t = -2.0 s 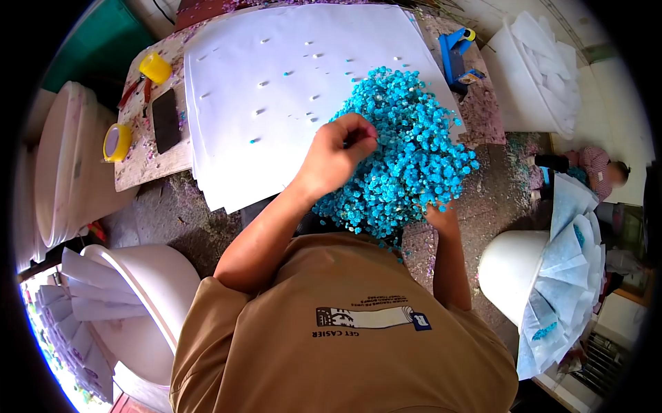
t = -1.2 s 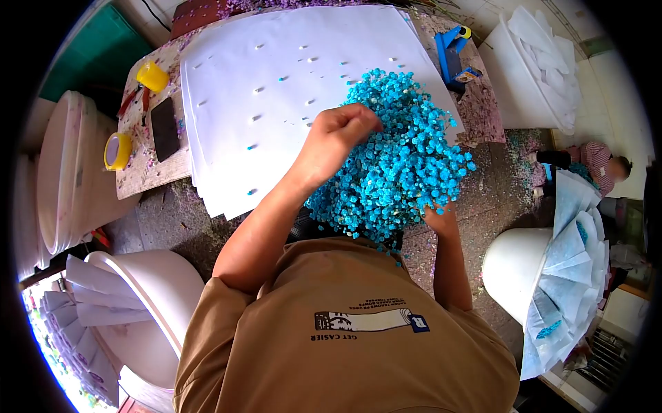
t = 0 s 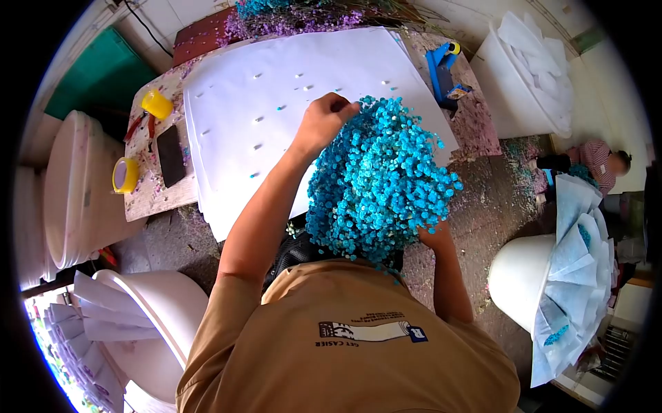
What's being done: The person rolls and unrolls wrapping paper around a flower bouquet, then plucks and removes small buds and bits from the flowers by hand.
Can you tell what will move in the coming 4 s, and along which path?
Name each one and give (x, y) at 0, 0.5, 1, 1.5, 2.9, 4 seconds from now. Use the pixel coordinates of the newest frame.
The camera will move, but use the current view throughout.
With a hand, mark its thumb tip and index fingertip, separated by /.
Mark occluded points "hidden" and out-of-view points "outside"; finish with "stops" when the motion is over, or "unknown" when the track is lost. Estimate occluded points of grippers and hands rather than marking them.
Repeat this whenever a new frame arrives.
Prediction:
blue baby's breath bouquet: (381, 181) (385, 190) (381, 189) (378, 182) (386, 179) (401, 175)
left hand: (351, 104)/(348, 107) (398, 122)/(394, 114) (403, 106)/(394, 103) (378, 95)/(371, 95) (330, 213)/(331, 205) (361, 199)/(357, 192)
right hand: (406, 224)/(411, 202) (404, 223)/(405, 204) (403, 219)/(405, 196) (407, 216)/(407, 198) (413, 221)/(418, 199) (431, 216)/(433, 208)

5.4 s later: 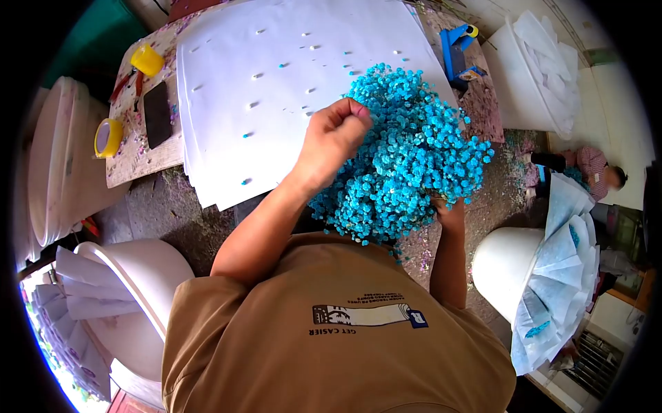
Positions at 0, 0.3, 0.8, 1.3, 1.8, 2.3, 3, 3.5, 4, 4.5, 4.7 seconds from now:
blue baby's breath bouquet: (403, 155) (404, 156) (400, 153) (451, 151) (336, 98) (343, 72) (357, 60) (356, 84) (364, 75) stops
thin stem with pale buds: hidden hidden hidden hidden hidden hidden (354, 106) (322, 162) stops
left hand: (372, 125)/(373, 127) (397, 140)/(392, 139) (306, 217)/(301, 202) (396, 232)/(392, 158) (307, 188)/(289, 152) (334, 147)/(317, 110) (355, 138)/(341, 143) (296, 183)/(294, 155) (402, 237)/(400, 233) (410, 247)/(410, 241) (408, 252)/(411, 244)
right hand: (426, 196)/(431, 185) (424, 198)/(428, 185) (436, 187)/(439, 176) (492, 173)/(504, 159) (408, 129)/(446, 76) (376, 129)/(415, 72) (404, 87)/(417, 69) (386, 91)/(411, 69) (387, 83)/(414, 62) stops

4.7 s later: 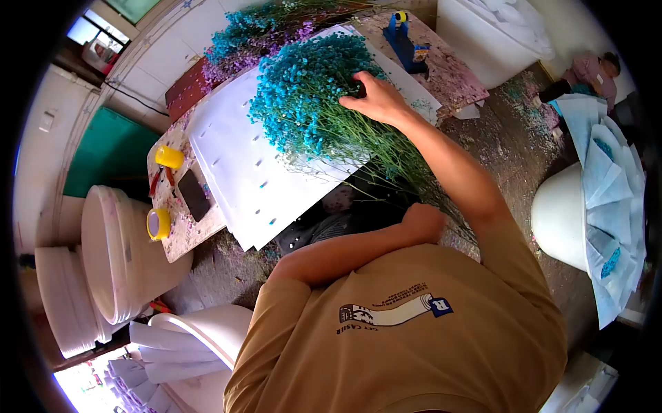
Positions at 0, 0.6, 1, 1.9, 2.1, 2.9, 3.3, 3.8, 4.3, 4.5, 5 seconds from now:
blue baby's breath bouquet: (323, 105) (324, 111) (368, 106) (332, 100) (333, 104) (394, 77) (373, 80) (306, 102) (329, 110) (316, 113) (342, 116)
long blue flower sprig: hidden hidden hidden (226, 125) (138, 170) hidden hidden hidden hidden hidden hidden
long blue flower sprig: hidden hidden hidden hidden hidden hidden hidden hidden (550, 16) (297, 15) hidden
left hand: (436, 234)/(438, 227) (430, 225)/(427, 226) (488, 183)/(489, 182) unknown
right hand: (342, 102)/(360, 77) (403, 104)/(405, 77) (486, 255)/(481, 246) (551, 138)/(547, 145) (546, 145)/(543, 151) (564, 148)/(558, 153) (568, 151)/(561, 158) (565, 154)/(557, 152) (551, 145)/(546, 152) (537, 144)/(530, 148) (518, 155)/(504, 178)

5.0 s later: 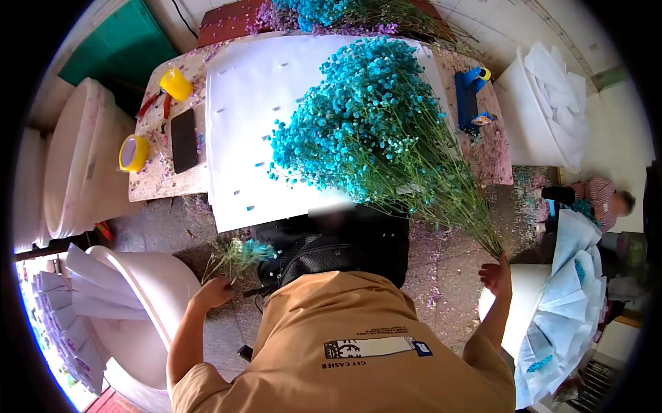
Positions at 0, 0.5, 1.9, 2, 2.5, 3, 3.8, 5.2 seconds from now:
left hand: (236, 298)/(234, 292) (309, 189)/(309, 178) (389, 203)/(396, 194) (396, 202)/(402, 196) (378, 203)/(387, 197) (376, 179)/(384, 176) (385, 142)/(387, 149) (347, 194)/(347, 187)
right hand: (511, 251)/(489, 262) (449, 64)/(444, 75) unknown

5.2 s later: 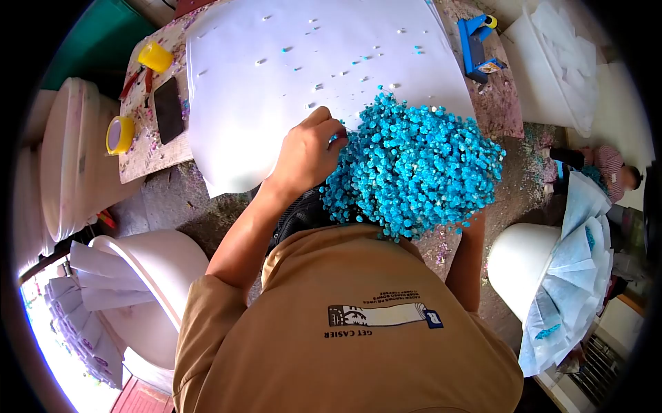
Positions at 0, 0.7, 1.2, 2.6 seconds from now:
left hand: (344, 141)/(343, 134) (319, 144)/(327, 140) (319, 150)/(323, 145) (368, 187)/(367, 186)

